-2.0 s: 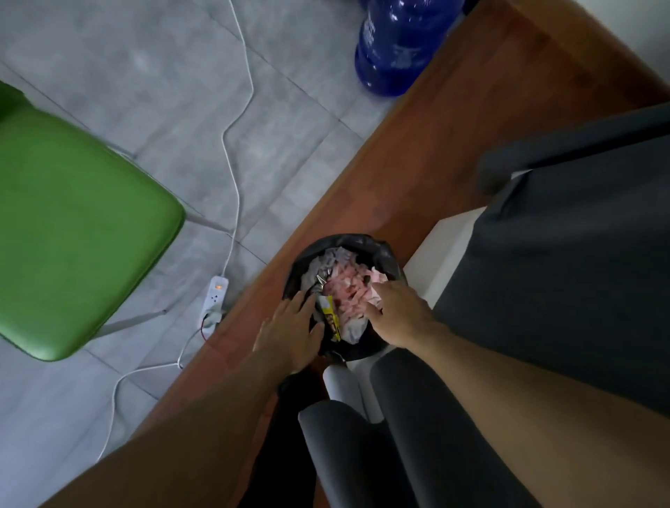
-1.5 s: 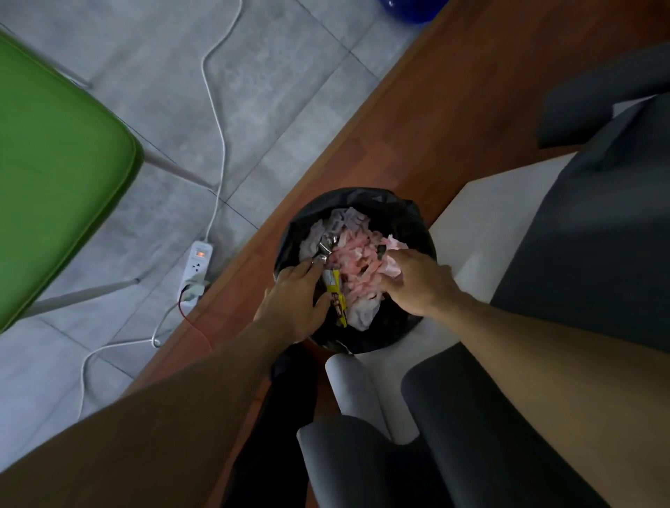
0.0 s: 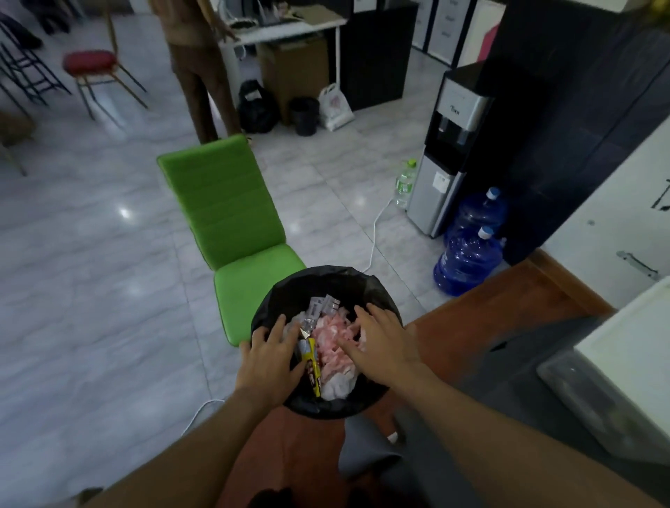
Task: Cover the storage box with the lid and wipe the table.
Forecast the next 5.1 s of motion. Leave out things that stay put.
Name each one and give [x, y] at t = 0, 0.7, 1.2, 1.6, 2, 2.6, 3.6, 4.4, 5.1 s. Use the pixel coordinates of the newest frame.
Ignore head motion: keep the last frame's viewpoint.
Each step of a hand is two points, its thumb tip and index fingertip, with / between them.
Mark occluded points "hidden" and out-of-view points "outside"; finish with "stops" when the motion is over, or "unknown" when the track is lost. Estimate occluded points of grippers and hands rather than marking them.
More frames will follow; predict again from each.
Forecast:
trash bin with black liner: [327, 341] [291, 446] outside outside outside outside outside outside outside
left hand: [307, 360]/[296, 319] [217, 470]/[235, 421] outside/[288, 493] outside/[309, 505] outside outside outside outside outside
right hand: [340, 335]/[357, 301] [350, 483]/[346, 413] outside outside outside outside outside outside outside

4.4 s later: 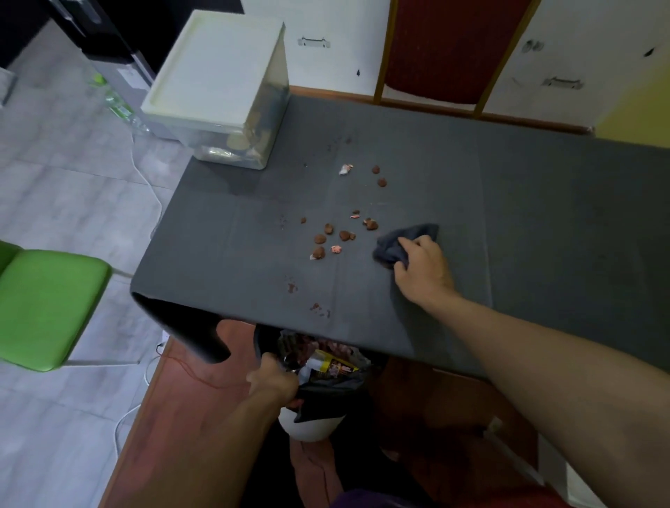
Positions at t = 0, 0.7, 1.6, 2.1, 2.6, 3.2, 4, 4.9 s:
trash bin with black liner: [317, 375] [306, 372] [309, 369] [293, 374] [294, 367] [294, 370] [276, 381] [306, 368]
dark blue cloth: [403, 244] [372, 256] [339, 283] [314, 330] [350, 217] [316, 273] [297, 336] [418, 261]
brown food scraps: [337, 236] [337, 236] [337, 236] [337, 236] [326, 242] [298, 299] hidden hidden
left hand: [306, 370]/[283, 365] [298, 361]/[273, 358] [291, 364]/[272, 355] [276, 368]/[262, 355] [271, 365]/[255, 352] [267, 365]/[252, 349] [264, 372]/[249, 350] [285, 358]/[266, 346]
right hand: [399, 259]/[404, 238] [372, 269]/[373, 246] [343, 292]/[338, 268] [316, 340]/[307, 316] [347, 227]/[345, 208] [314, 289]/[310, 268] [300, 361]/[288, 335] [421, 266]/[422, 249]

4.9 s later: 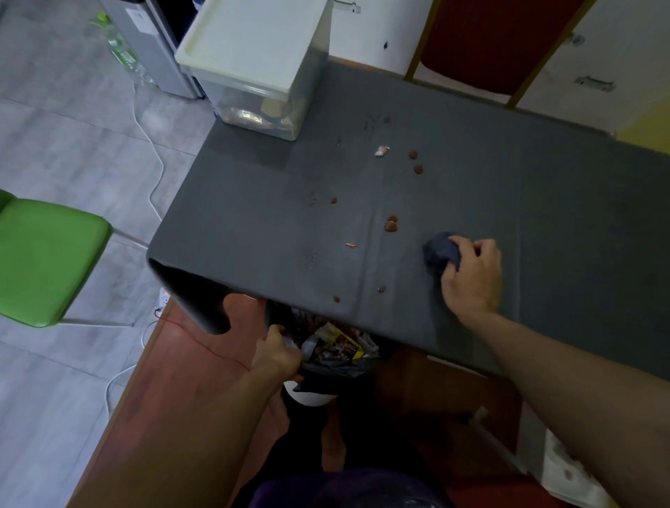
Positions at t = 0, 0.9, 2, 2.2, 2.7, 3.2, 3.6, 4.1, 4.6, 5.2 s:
trash bin with black liner: [322, 351] [312, 364] [329, 350] [332, 350] [336, 352] [336, 352] [336, 353] [335, 354] [310, 366] [305, 365]
dark blue cloth: [444, 255] [318, 330] [424, 215] [392, 215] [334, 299] [350, 246] [342, 200] [336, 283] [323, 346] [322, 332]
left hand: [304, 339]/[282, 326] [290, 347]/[279, 328] [300, 337]/[287, 321] [301, 339]/[289, 323] [303, 342]/[291, 324] [302, 339]/[290, 322] [302, 342]/[290, 322] [305, 342]/[292, 322] [293, 348]/[279, 326] [288, 352]/[274, 327]
right hand: [453, 260]/[455, 243] [330, 342]/[331, 325] [432, 222]/[443, 206] [400, 219]/[401, 201] [343, 307]/[329, 291] [358, 249]/[360, 247] [346, 211]/[337, 190] [341, 296]/[330, 285] [330, 352]/[329, 335] [334, 342]/[332, 326]

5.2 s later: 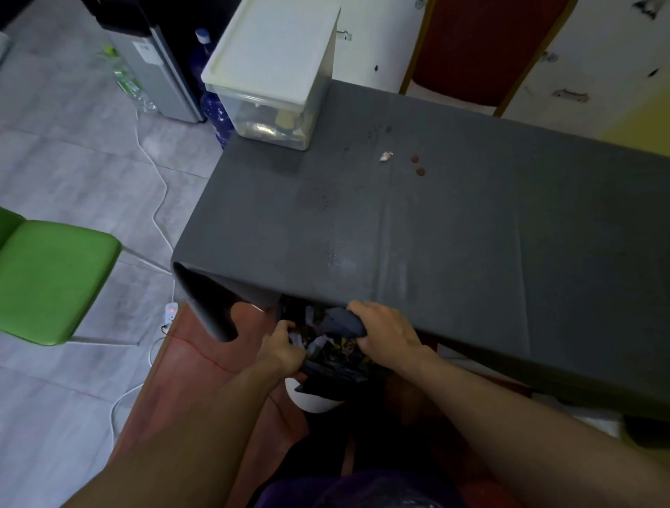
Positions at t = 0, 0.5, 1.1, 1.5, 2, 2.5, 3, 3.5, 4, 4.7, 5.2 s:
trash bin with black liner: [327, 358] [339, 347] [353, 344] [358, 341] [352, 343] [343, 350] [333, 360] [326, 365] [336, 359] [331, 361] [343, 352]
dark blue cloth: [343, 323] [376, 270] [461, 178] [418, 147] [368, 182] [355, 249] [344, 316] [343, 344] [370, 276] [350, 339] [361, 280]
white crumpled wrapper scrap: [386, 157] [386, 157] [386, 157] [386, 157] [353, 203] [343, 272] hidden hidden hidden hidden hidden
left hand: [311, 345]/[294, 324] [312, 337]/[298, 318] [320, 330]/[307, 317] [320, 327]/[308, 303] [312, 341]/[310, 324] [301, 347]/[299, 324] [300, 353]/[295, 330] [302, 355]/[293, 330] [298, 352]/[293, 328] [302, 351]/[297, 329] [306, 344]/[300, 324]
right hand: [355, 331]/[352, 316] [390, 277]/[382, 257] [459, 180]/[480, 183] [422, 143]/[435, 137] [363, 187]/[354, 176] [353, 257]/[342, 244] [347, 327]/[340, 312] [356, 347]/[350, 333] [384, 286]/[376, 261] [354, 342]/[358, 339] [370, 291]/[364, 273]

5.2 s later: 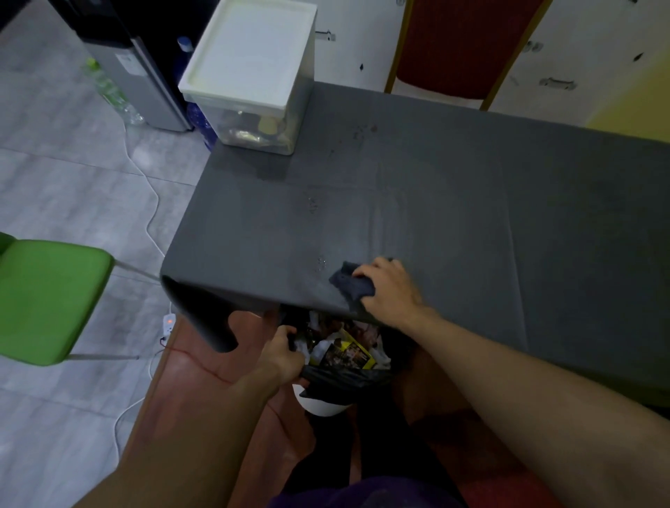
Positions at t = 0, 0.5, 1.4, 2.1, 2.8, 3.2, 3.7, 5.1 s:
trash bin with black liner: [340, 358] [343, 354] [344, 360] [351, 366] [341, 358] [324, 356] [321, 356] [373, 358]
dark blue cloth: [354, 284] [413, 217] [357, 315] [378, 304] [349, 264] [340, 236] [322, 294] [407, 212]
left hand: [302, 352]/[295, 331] [314, 341]/[300, 327] [316, 349]/[306, 331] [316, 356]/[309, 335] [299, 356]/[292, 335] [287, 359]/[277, 335] [285, 357]/[278, 337] [328, 344]/[323, 320]
right hand: [363, 295]/[357, 277] [412, 233]/[417, 226] [350, 325]/[359, 322] [369, 316]/[374, 301] [344, 274]/[344, 262] [339, 246]/[340, 241] [314, 295]/[331, 299] [409, 216]/[412, 199]

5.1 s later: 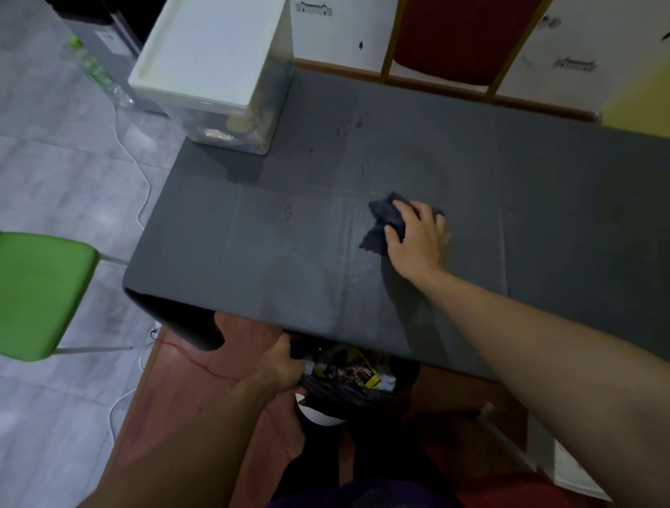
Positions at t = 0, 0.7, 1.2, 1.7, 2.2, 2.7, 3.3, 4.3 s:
trash bin with black liner: [348, 377] [337, 385] [329, 391] [326, 392] [286, 399] [216, 412] [82, 418] outside
dark blue cloth: [388, 222] [335, 294] [339, 269] [351, 258] [351, 258] [351, 258] [351, 258] hidden
left hand: [300, 362]/[298, 333] [291, 376]/[290, 355] [272, 390]/[277, 363] [271, 397]/[276, 371] [223, 429]/[230, 394] [148, 466]/[139, 431] outside outside
right hand: [390, 227]/[395, 207] [341, 311]/[333, 291] [341, 276]/[338, 263] [315, 319]/[315, 315] [332, 394]/[321, 351] [275, 410]/[259, 381] [156, 366]/[105, 341] [46, 239]/outside

